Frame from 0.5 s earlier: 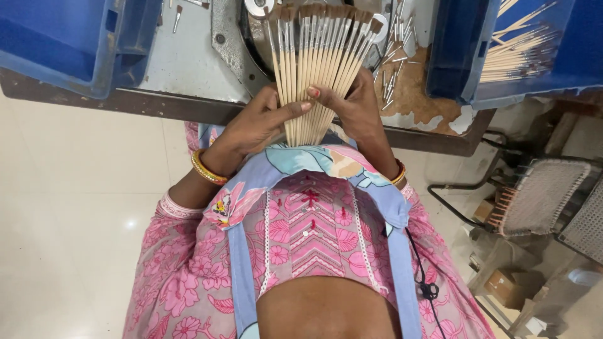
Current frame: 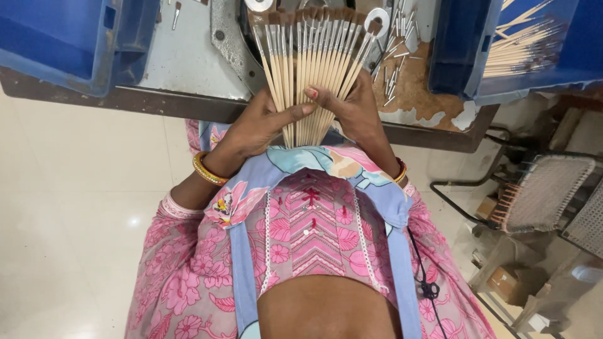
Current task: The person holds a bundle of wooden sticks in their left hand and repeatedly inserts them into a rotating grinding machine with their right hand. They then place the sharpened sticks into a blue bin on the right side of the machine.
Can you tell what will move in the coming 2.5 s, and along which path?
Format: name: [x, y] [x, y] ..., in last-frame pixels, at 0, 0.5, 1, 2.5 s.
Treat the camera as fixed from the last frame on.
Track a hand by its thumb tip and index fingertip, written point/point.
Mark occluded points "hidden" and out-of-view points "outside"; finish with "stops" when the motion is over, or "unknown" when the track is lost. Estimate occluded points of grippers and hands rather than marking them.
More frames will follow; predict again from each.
bundle of wooden-handled paintbrushes: [311, 73] [309, 76] [303, 71] [278, 81]
right hand: [312, 91]/[320, 73] [307, 93]/[322, 69] [303, 91]/[312, 72] [365, 44]/[349, 39]

